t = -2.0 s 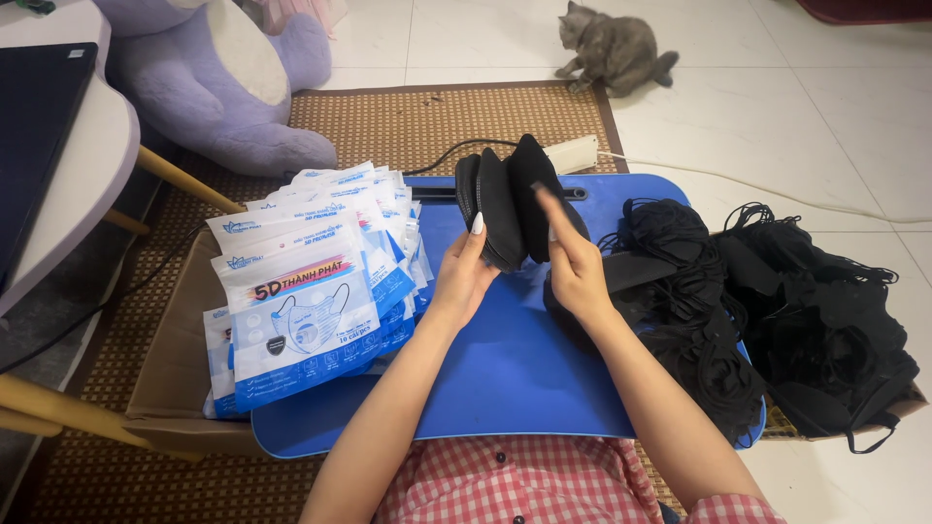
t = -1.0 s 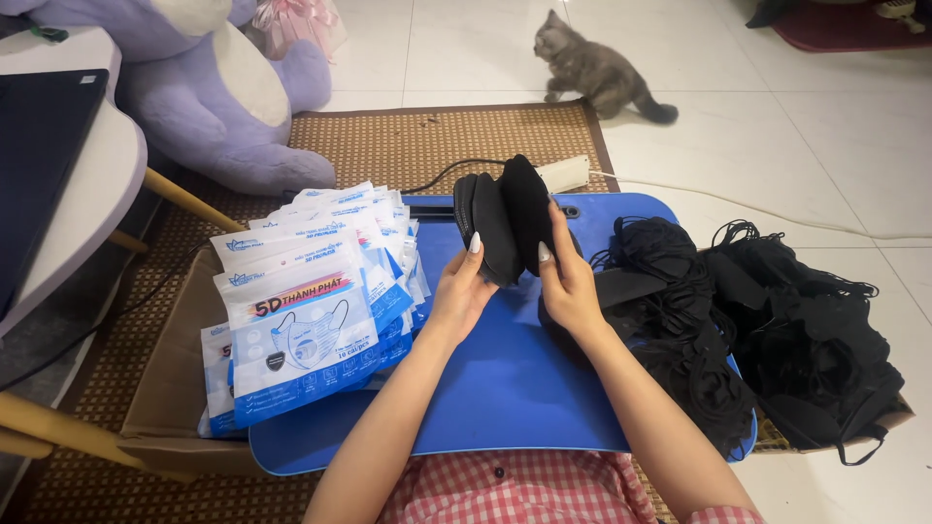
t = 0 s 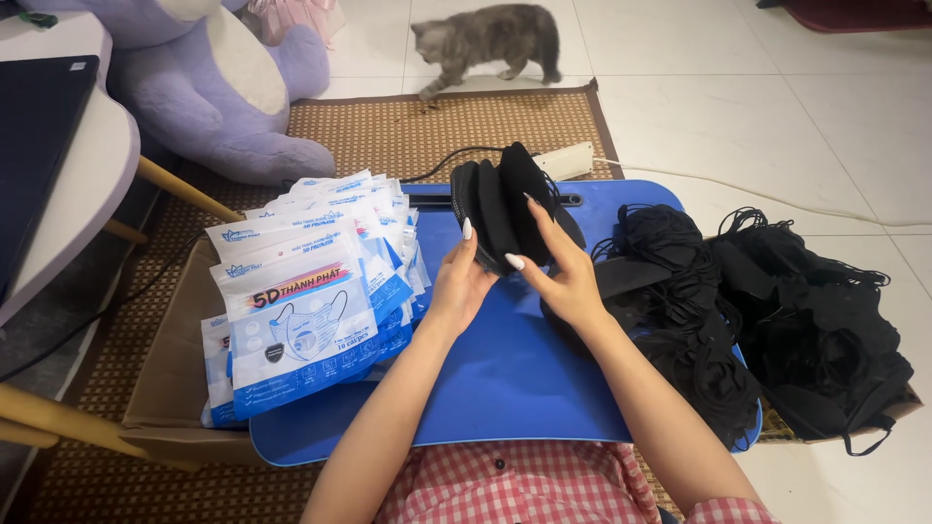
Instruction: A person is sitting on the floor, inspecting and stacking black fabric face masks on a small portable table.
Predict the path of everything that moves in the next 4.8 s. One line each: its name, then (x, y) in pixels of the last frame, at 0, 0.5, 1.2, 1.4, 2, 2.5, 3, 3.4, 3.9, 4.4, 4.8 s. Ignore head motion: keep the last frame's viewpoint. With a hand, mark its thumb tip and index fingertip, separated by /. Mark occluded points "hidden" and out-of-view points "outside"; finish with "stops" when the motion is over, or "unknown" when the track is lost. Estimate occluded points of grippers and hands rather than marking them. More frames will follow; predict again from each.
stack of black face masks: (504, 211) (502, 212) (500, 213) (501, 214) (499, 214) (499, 213) (501, 214) (501, 213) (493, 221) (450, 231) (451, 231)
left hand: (471, 230)/(496, 219) (470, 234)/(494, 222) (458, 231)/(487, 217) (456, 232)/(487, 219) (463, 233)/(489, 220) (460, 232)/(493, 222) (464, 234)/(490, 222) (459, 232)/(491, 219) (465, 236)/(491, 220) (442, 231)/(441, 232) (442, 228)/(440, 236)
right hand: (512, 256)/(530, 199) (531, 249)/(534, 200) (533, 247)/(536, 199) (516, 257)/(536, 201) (539, 246)/(535, 200) (520, 258)/(523, 210) (523, 252)/(524, 206) (536, 254)/(518, 219) (505, 271)/(485, 238) (542, 258)/(551, 215) (544, 244)/(543, 234)

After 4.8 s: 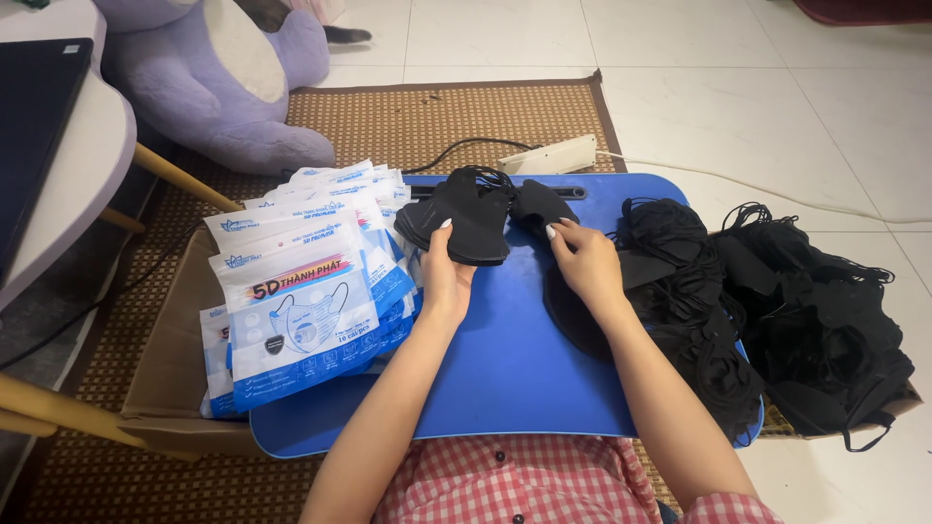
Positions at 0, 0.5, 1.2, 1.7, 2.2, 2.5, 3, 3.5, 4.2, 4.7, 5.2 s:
stack of black face masks: (459, 220) (459, 220) (488, 222) (523, 240) (505, 225) (484, 220) (510, 238) (511, 244) (526, 219) (520, 222) (522, 228)
black face mask: (543, 211) (598, 175) hidden hidden hidden hidden hidden hidden hidden hidden hidden
left hand: (450, 215)/(447, 224) (453, 217)/(448, 224) (481, 229)/(468, 225) (531, 270)/(522, 221) (491, 237)/(492, 235) (478, 217)/(465, 221) (470, 249)/(468, 204) (473, 250)/(479, 224) (500, 229)/(494, 215) (487, 237)/(487, 218) (508, 252)/(512, 221)
right hand: (552, 234)/(550, 224) (641, 198)/(627, 190) (550, 218)/(545, 208) (490, 270)/(519, 200) (517, 240)/(543, 193) (517, 251)/(534, 248) (540, 270)/(533, 231) (532, 256)/(524, 235) (541, 233)/(540, 228) (589, 231)/(609, 190) (523, 239)/(527, 188)

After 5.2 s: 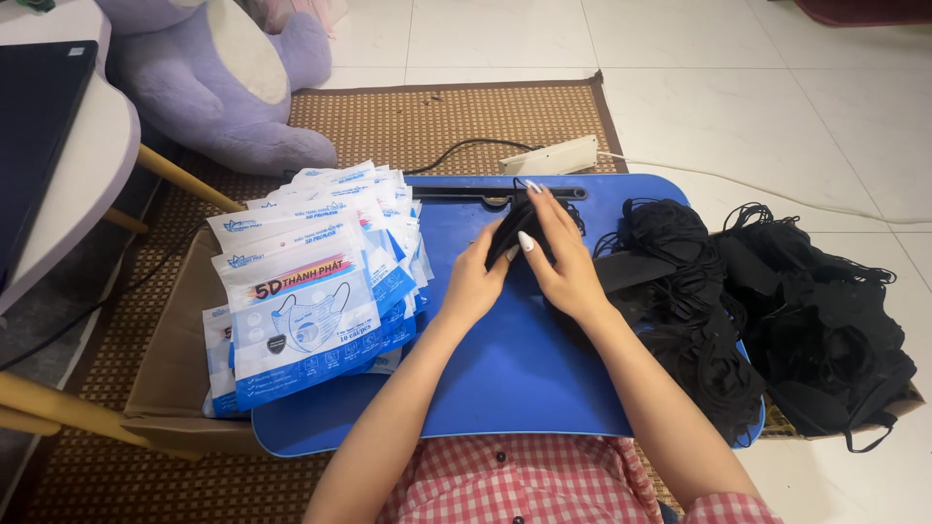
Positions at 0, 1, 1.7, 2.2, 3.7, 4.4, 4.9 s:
stack of black face masks: (521, 227) (503, 220) (512, 209) stops
left hand: (508, 251)/(511, 220) (491, 233)/(485, 223) (492, 222)/(500, 209) (482, 224)/(494, 211) stops
right hand: (523, 238)/(527, 188) (527, 237)/(526, 195) (502, 253)/(520, 192) (530, 236)/(529, 189) (548, 238)/(543, 188) (503, 264)/(530, 196) (546, 240)/(546, 189)

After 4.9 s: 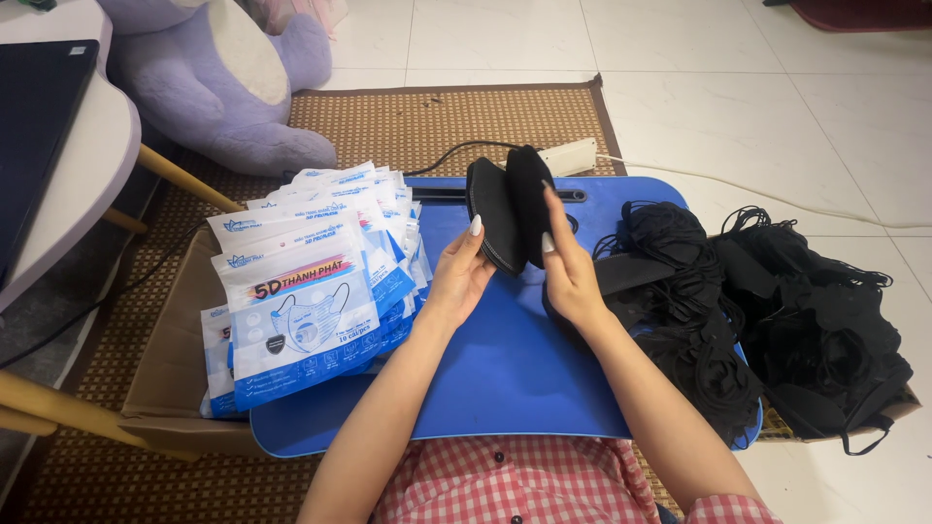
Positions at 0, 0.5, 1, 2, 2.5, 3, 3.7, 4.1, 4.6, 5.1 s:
right hand: (548, 241)/(547, 189) (526, 249)/(535, 195) (500, 266)/(536, 192) (547, 245)/(544, 193) (517, 256)/(535, 196) (530, 252)/(517, 215) (509, 261)/(529, 202) (544, 248)/(524, 207) (497, 275)/(527, 201) (501, 270)/(526, 200)

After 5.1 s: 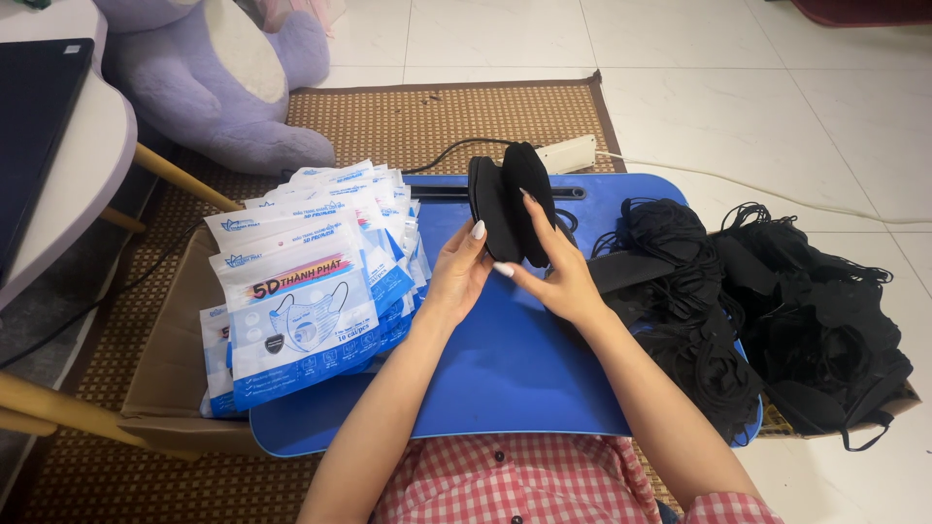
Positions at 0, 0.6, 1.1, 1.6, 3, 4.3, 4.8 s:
stack of black face masks: (511, 205) (511, 205) (515, 207) (514, 206) (514, 206) (516, 217) (509, 240)
right hand: (501, 266)/(527, 195) (546, 245)/(551, 191) (509, 257)/(519, 204) (509, 257)/(520, 199) (540, 246)/(532, 195) (532, 237)/(542, 215) (537, 249)/(529, 225)

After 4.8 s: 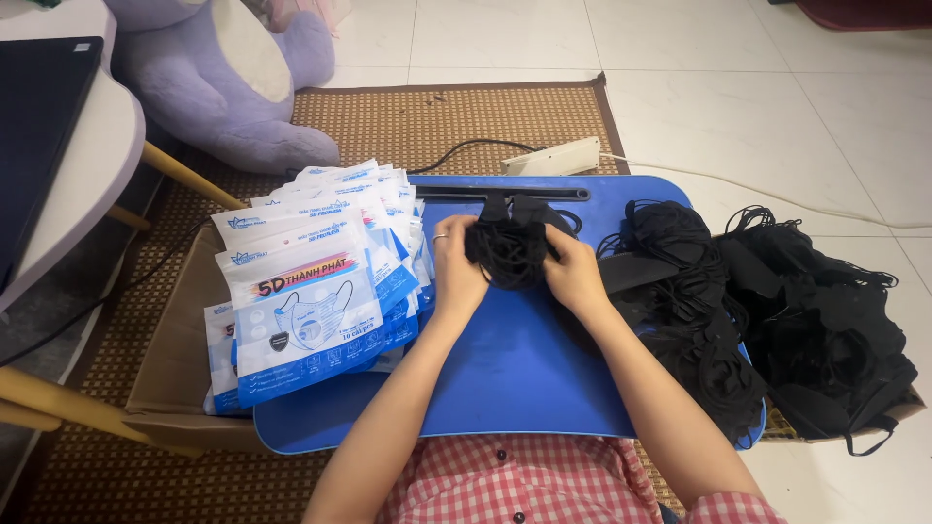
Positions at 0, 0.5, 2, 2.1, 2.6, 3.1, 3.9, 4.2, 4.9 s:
stack of black face masks: (510, 243) (528, 213) (549, 210) (554, 208) (601, 195) (608, 191) (546, 233) (545, 239) (548, 224)
blue and white mask pouch: (304, 311) (304, 311) (319, 300) (326, 292) (481, 186) (514, 230) (480, 206) (487, 199) (485, 180)
left hand: (493, 244)/(481, 223) (509, 221)/(490, 219) (298, 263)/(286, 251) (296, 260)/(289, 250) (508, 248)/(511, 242) (511, 274)/(509, 255) (490, 235)/(491, 229) (501, 234)/(500, 233) (504, 229)/(505, 227)
right hand: (538, 252)/(529, 228) (546, 232)/(535, 230) (555, 225)/(551, 214) (562, 222)/(558, 212) (610, 205)/(607, 211) (616, 189)/(616, 201) (566, 237)/(559, 232) (554, 247)/(543, 225) (559, 231)/(555, 210)

